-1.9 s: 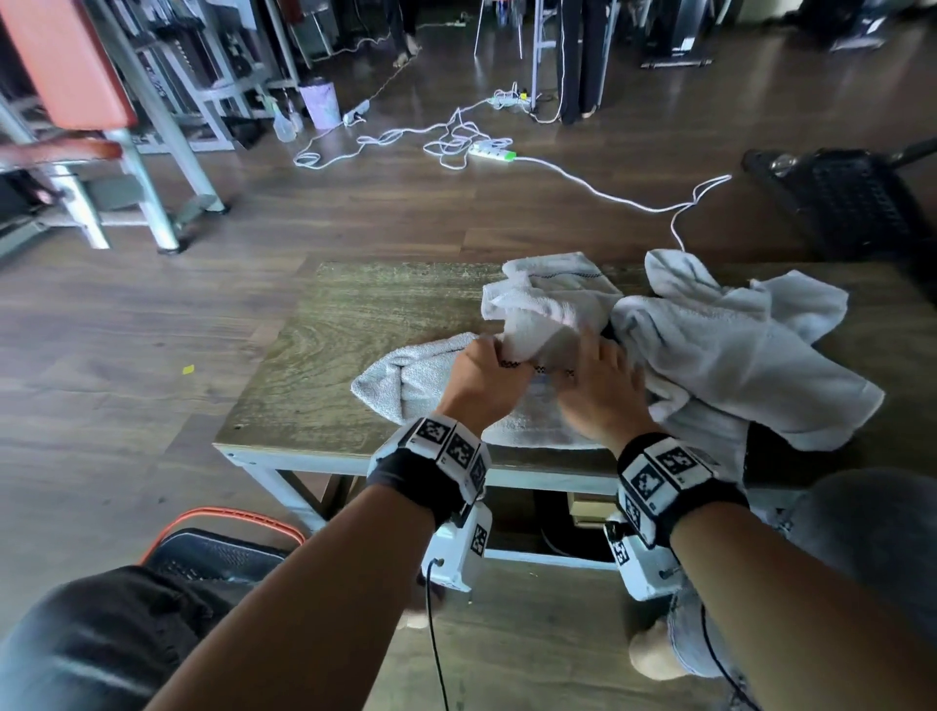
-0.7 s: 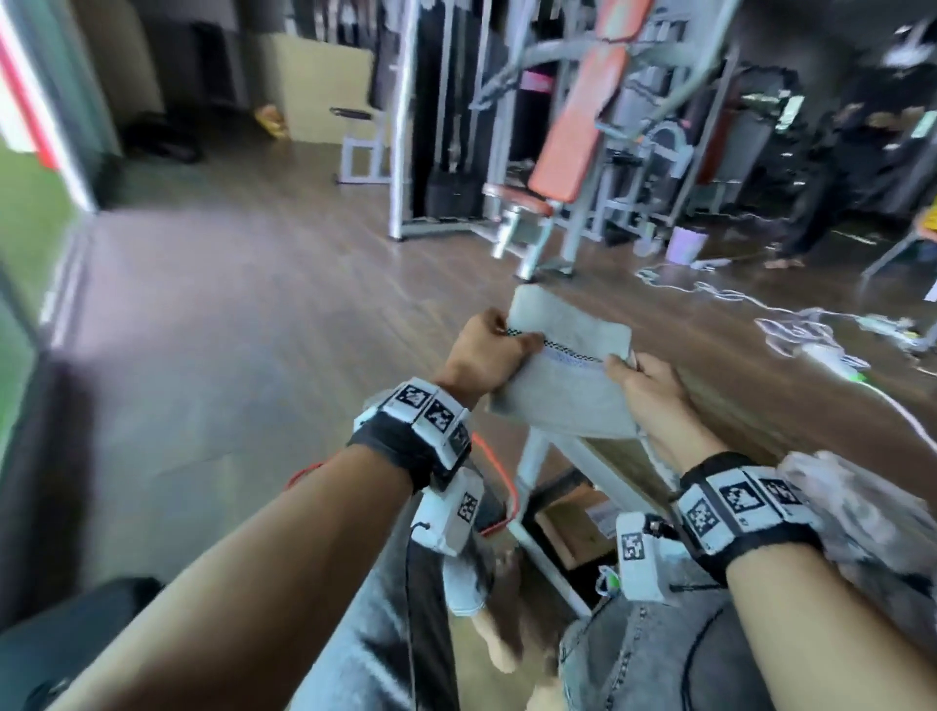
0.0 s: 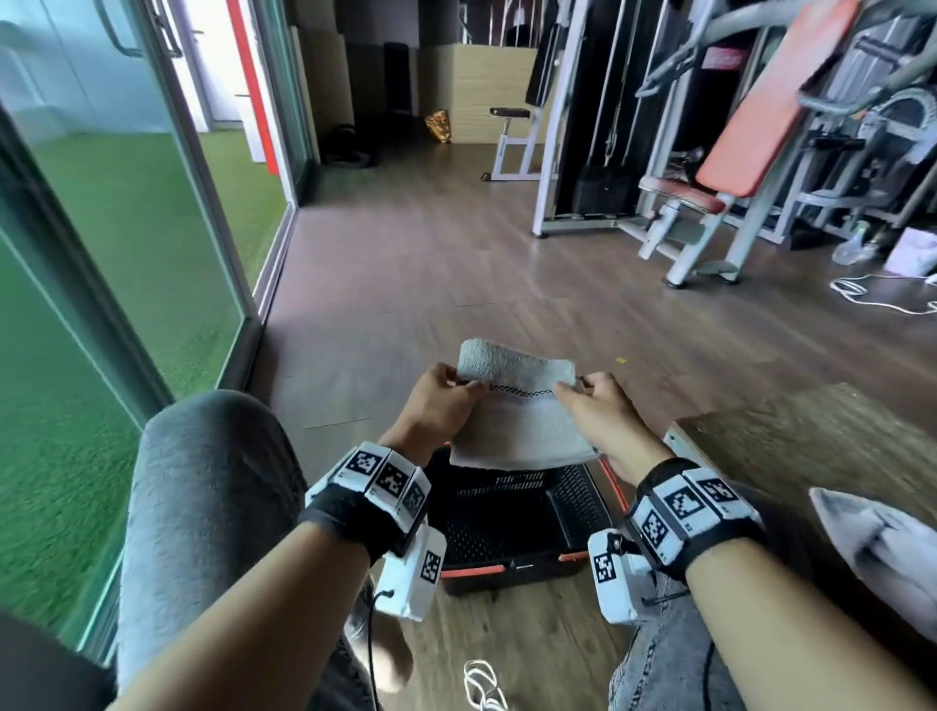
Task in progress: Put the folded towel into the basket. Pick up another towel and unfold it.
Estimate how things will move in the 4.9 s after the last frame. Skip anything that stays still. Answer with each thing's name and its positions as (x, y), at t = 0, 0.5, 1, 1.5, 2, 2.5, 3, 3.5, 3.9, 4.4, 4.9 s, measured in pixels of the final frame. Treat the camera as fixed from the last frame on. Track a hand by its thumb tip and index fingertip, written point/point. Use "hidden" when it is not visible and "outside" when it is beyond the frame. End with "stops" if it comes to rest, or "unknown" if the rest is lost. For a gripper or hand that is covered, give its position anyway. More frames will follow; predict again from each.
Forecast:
small folded white towel with checkered stripe: (515, 408) (494, 430) (496, 496) (477, 525) (474, 525) (474, 526) (477, 529) (477, 529) (477, 529) hidden hidden
left hand: (486, 378)/(470, 381) (465, 402)/(447, 401) (471, 475)/(474, 477) (470, 509)/(467, 524) (469, 516)/(466, 526) (469, 513)/(465, 520) (480, 489)/(476, 490) (518, 407)/(520, 420) (570, 381)/(574, 398) (636, 367)/(636, 389) (791, 430)/(792, 450)
right hand: (557, 380)/(568, 392) (530, 408)/(544, 397) (525, 468)/(518, 477) (495, 507)/(486, 513) (488, 508)/(489, 514) (486, 506)/(489, 510) (502, 470)/(500, 480) (548, 378)/(545, 388) (606, 359)/(600, 368) (662, 369)/(653, 379) (809, 449)/(811, 470)

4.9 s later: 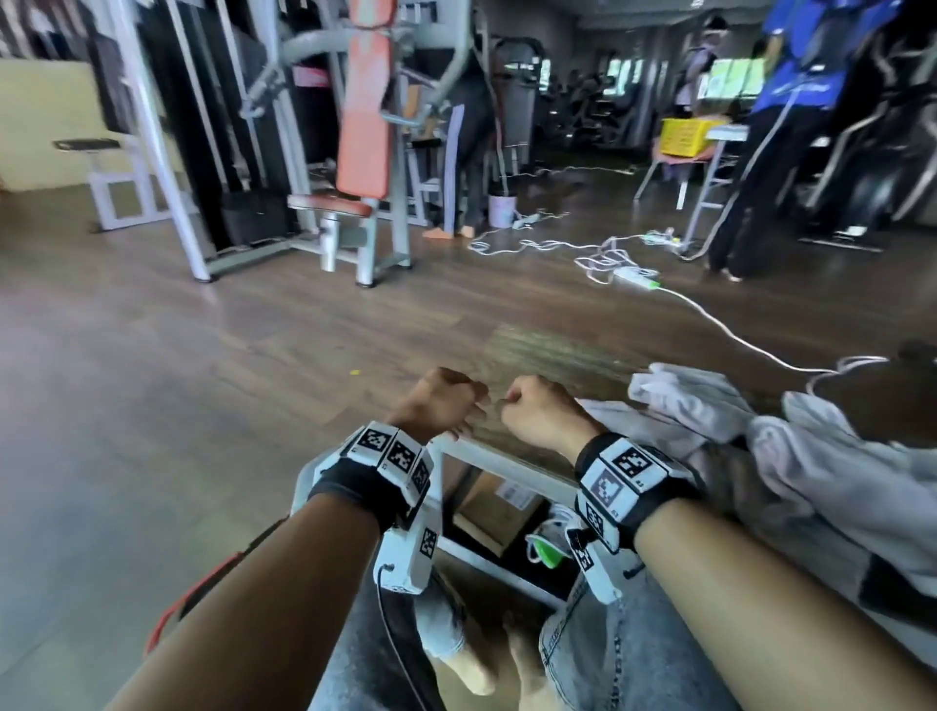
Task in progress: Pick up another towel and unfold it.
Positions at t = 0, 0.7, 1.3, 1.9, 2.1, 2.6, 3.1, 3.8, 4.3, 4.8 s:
white towel with checkered stripe and pink tinge: (644, 430) (644, 430) (634, 407) (668, 382) (674, 385) (643, 409) (636, 425) (652, 417) (654, 436) (666, 445)
left hand: (482, 394)/(489, 407) (570, 498)/(572, 477) (581, 457)/(581, 453) (641, 393)/(631, 393) (634, 348)/(634, 369) (626, 339)/(629, 356) (607, 478)/(593, 434) (611, 399)/(617, 415) (639, 382)/(632, 382) (670, 399)/(655, 385)
right hand: (497, 403)/(506, 413) (660, 487)/(661, 483) (648, 480)/(655, 462) (678, 378)/(676, 350) (674, 400)/(731, 363) (666, 466)/(666, 474) (656, 506)/(649, 503) (672, 428)/(675, 415) (676, 396)/(676, 414) (669, 378)/(681, 426)

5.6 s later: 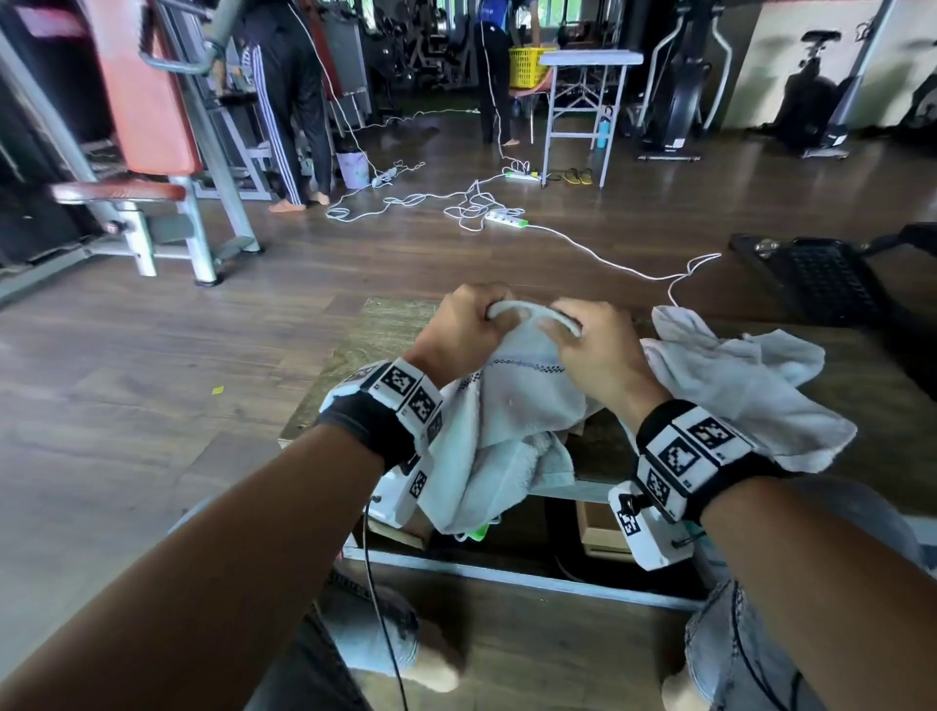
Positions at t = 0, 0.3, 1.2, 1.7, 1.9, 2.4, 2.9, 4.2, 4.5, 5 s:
white towel with checkered stripe and pink tinge: (505, 418) (496, 415) (502, 439) (478, 224) (479, 239) (484, 219) (476, 288) (471, 403) (468, 379) (470, 400)
left hand: (520, 312)/(507, 324) (436, 355)/(413, 372) (487, 401)/(484, 410) (417, 177)/(414, 193) (409, 213)/(412, 217) (414, 163)/(419, 171) (395, 270)/(393, 275) (369, 357)/(360, 364) (374, 311)/(367, 314) (391, 326)/(387, 327)
right hand: (542, 322)/(549, 339) (579, 309)/(573, 320) (516, 410)/(535, 423) (536, 195)/(552, 212) (536, 213)/(547, 224) (549, 186)/(569, 213) (540, 296)/(544, 297) (561, 334)/(576, 346) (536, 295)/(552, 304) (512, 325)/(514, 323)

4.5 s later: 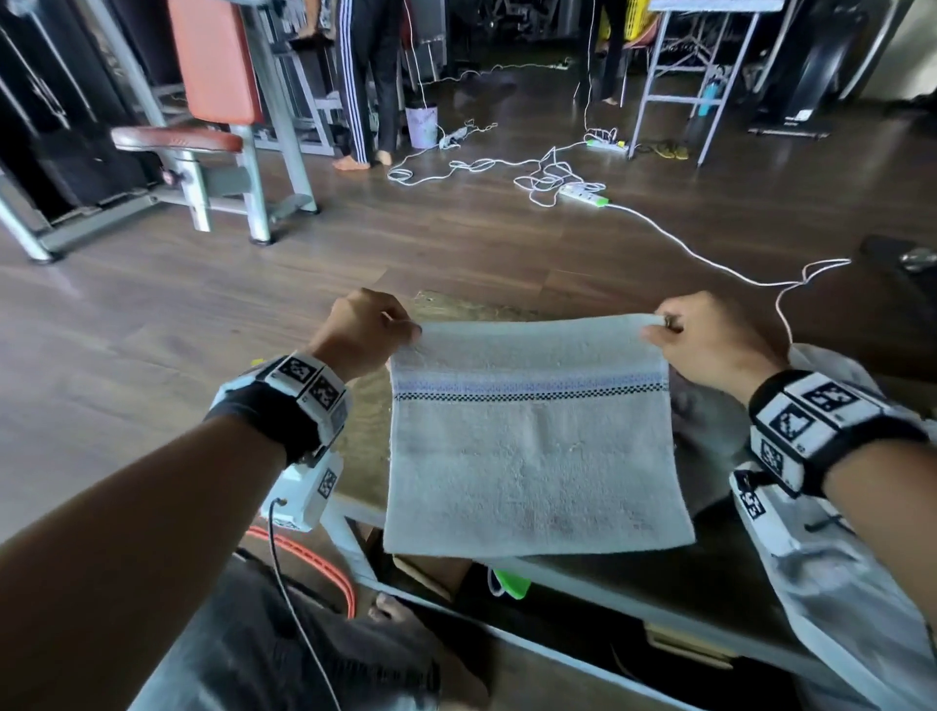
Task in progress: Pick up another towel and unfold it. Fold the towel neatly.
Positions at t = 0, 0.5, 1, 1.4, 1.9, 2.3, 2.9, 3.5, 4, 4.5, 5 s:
white towel with checkered stripe and pink tinge: (534, 437) (528, 443) (531, 428) (534, 437) (546, 527) (565, 506) (581, 497) (597, 503) stops
left hand: (419, 329)/(410, 332) (440, 336)/(435, 335) (434, 336)/(431, 334) (404, 358)/(402, 345) (573, 472)/(574, 449) (621, 450)/(603, 440) (633, 437)/(640, 422) (643, 436)/(644, 433) (639, 432)/(649, 419) (639, 429)/(645, 420) (658, 441)/(654, 435)
right hand: (645, 330)/(667, 346) (593, 350)/(597, 348) (596, 332)/(593, 329) (653, 374)/(664, 368) (661, 483)/(646, 477) (637, 463)/(652, 450) (653, 438)/(651, 423) (663, 439)/(665, 426) (660, 428)/(663, 421) stops

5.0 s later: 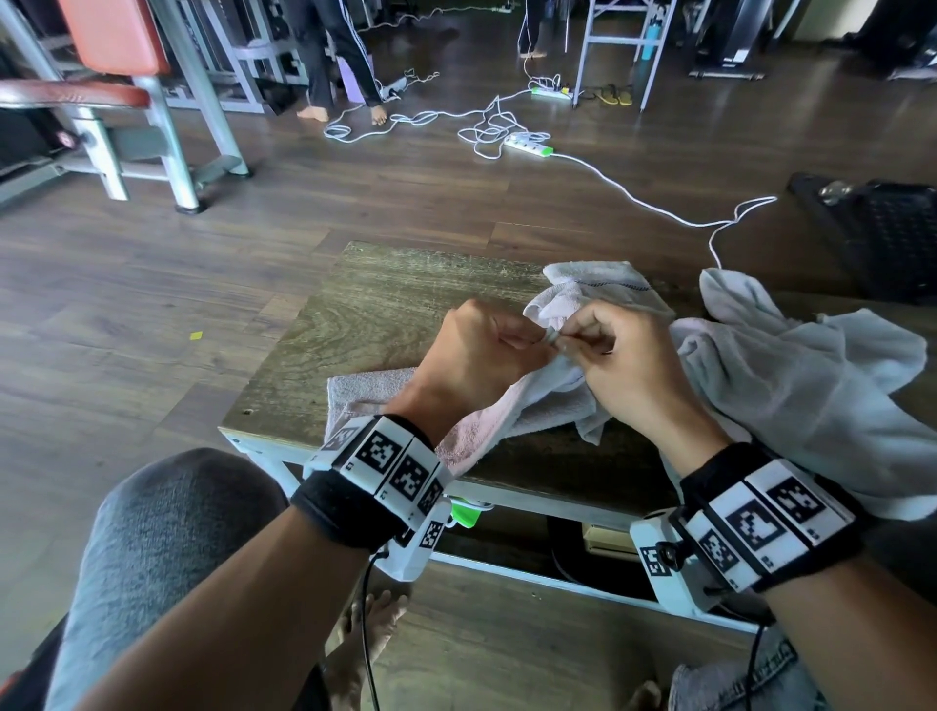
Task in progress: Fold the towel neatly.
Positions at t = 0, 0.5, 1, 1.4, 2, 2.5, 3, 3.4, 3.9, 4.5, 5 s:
white towel with checkered stripe and pink tinge: (501, 408) (502, 410) (502, 413) (492, 421) (508, 385) (495, 433) (467, 380) (408, 231) (421, 411) (423, 386) (430, 389)
left hand: (551, 347)/(550, 344) (542, 345)/(543, 340) (546, 354)/(528, 345) (546, 374)/(527, 368) (418, 362)/(387, 364) (278, 309)/(273, 324) (262, 274)/(252, 227) (215, 110)/(200, 116) (276, 471)/(283, 456) (296, 359)/(291, 361) (313, 358)/(312, 355)
right hand: (556, 343)/(558, 336) (553, 344)/(543, 326) (553, 338)/(559, 332) (549, 346)/(545, 340) (657, 215)/(649, 209) (786, 159)/(781, 166) (716, 166)/(708, 172) (623, 91)/(621, 85) (574, 414)/(578, 418) (537, 321)/(535, 334) (521, 331)/(520, 330)

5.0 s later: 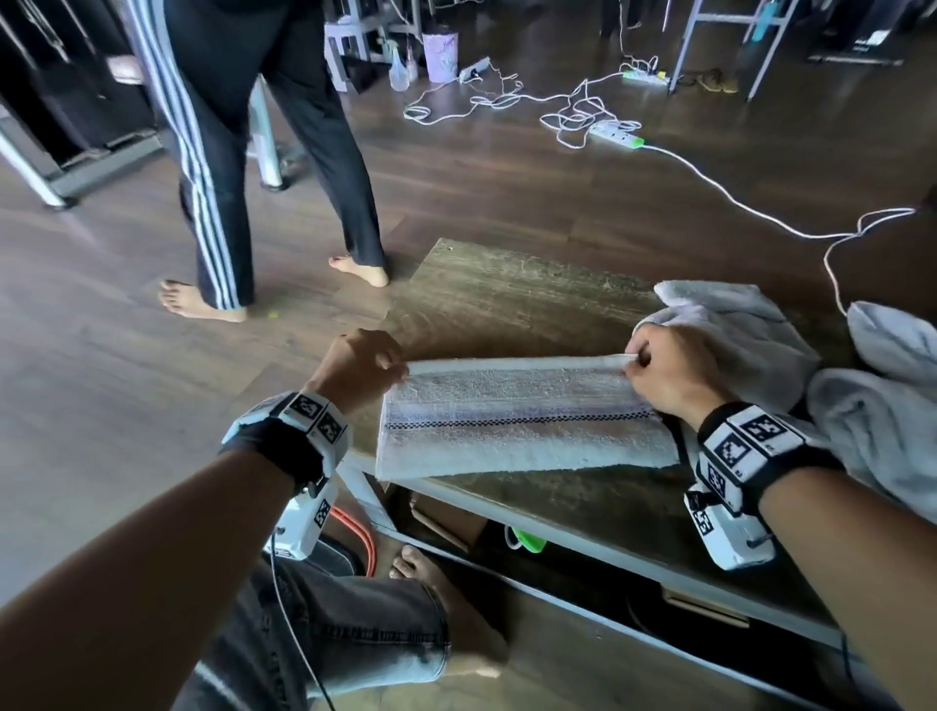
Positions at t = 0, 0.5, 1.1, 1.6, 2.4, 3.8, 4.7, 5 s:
white towel with checkered stripe and pink tinge: (524, 415) (551, 309) (537, 436) (537, 439) (536, 437) (544, 453) (543, 454) (512, 443)
left hand: (404, 369)/(403, 365) (390, 306)/(383, 291) (424, 433)/(372, 493) (408, 439)/(372, 473) (465, 484)/(467, 488) (527, 449)/(511, 393) (458, 432)/(426, 390) (455, 454)/(396, 442)
right hand: (630, 360)/(630, 359) (732, 302)/(710, 290) (676, 463)/(693, 488) (695, 483)/(708, 501) (651, 501)/(657, 508) (581, 454)/(611, 400) (612, 487)/(635, 515) (587, 466)/(599, 463)

